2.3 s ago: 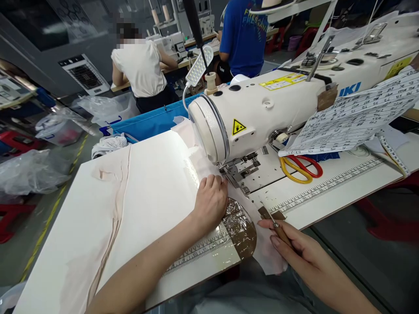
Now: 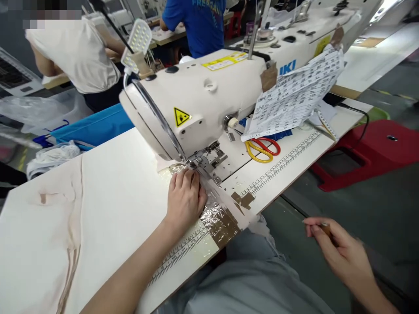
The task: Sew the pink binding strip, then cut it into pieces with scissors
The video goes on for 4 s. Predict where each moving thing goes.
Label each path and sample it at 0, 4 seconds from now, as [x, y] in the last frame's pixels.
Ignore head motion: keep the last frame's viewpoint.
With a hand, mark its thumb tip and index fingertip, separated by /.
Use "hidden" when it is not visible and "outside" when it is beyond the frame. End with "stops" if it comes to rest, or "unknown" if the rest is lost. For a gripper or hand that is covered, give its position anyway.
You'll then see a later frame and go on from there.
wooden-handled awl: [318, 226] [208, 252]
sheer pink fabric piece: [219, 194] [159, 149]
left hand: [203, 186]/[199, 173] [191, 176]/[192, 174]
right hand: [308, 225]/[301, 227] [217, 251]/[198, 245]

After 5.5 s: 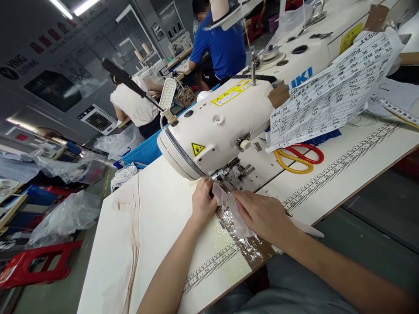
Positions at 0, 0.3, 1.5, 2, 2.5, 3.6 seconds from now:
wooden-handled awl: hidden hidden hidden hidden [301, 271] [278, 239]
sheer pink fabric piece: [234, 214] [233, 213] [284, 251] [285, 253] [274, 262] [256, 238]
left hand: [217, 189]/[217, 188] [215, 188]/[216, 190] [224, 202]/[229, 189] [223, 204]/[230, 190] [219, 203]/[229, 190] [217, 197]/[226, 190]

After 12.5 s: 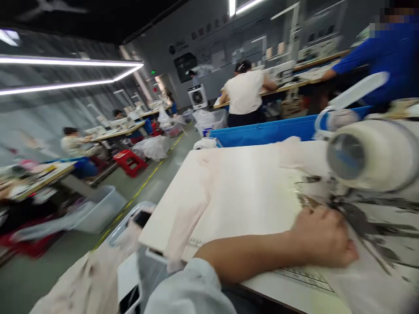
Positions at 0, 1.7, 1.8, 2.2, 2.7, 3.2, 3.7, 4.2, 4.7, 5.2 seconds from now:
wooden-handled awl: hidden hidden [391, 306] [417, 272] [385, 243] [381, 241] [380, 241] [371, 236] [365, 236] outside
sheer pink fabric piece: [363, 279] [333, 274] [347, 265] [358, 258] [344, 246] [347, 247] [345, 247] [342, 246] [343, 248] [385, 290]
left hand: [354, 240]/[339, 227] [337, 217]/[332, 216] [332, 218]/[331, 219] [340, 211]/[340, 216] [339, 210]/[338, 213] [338, 209]/[338, 214] [337, 211]/[335, 213] [337, 211]/[339, 211] [333, 208]/[339, 213] [333, 223]/[354, 227]

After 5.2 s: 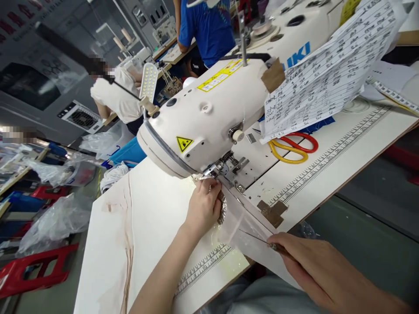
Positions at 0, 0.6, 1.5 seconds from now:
wooden-handled awl: [272, 245] [273, 243] [256, 225]
left hand: [213, 197]/[224, 188] [220, 202]/[225, 186] [228, 203]/[224, 187]
right hand: [287, 248]/[266, 247] [287, 245]/[263, 236] [271, 230]/[255, 223]

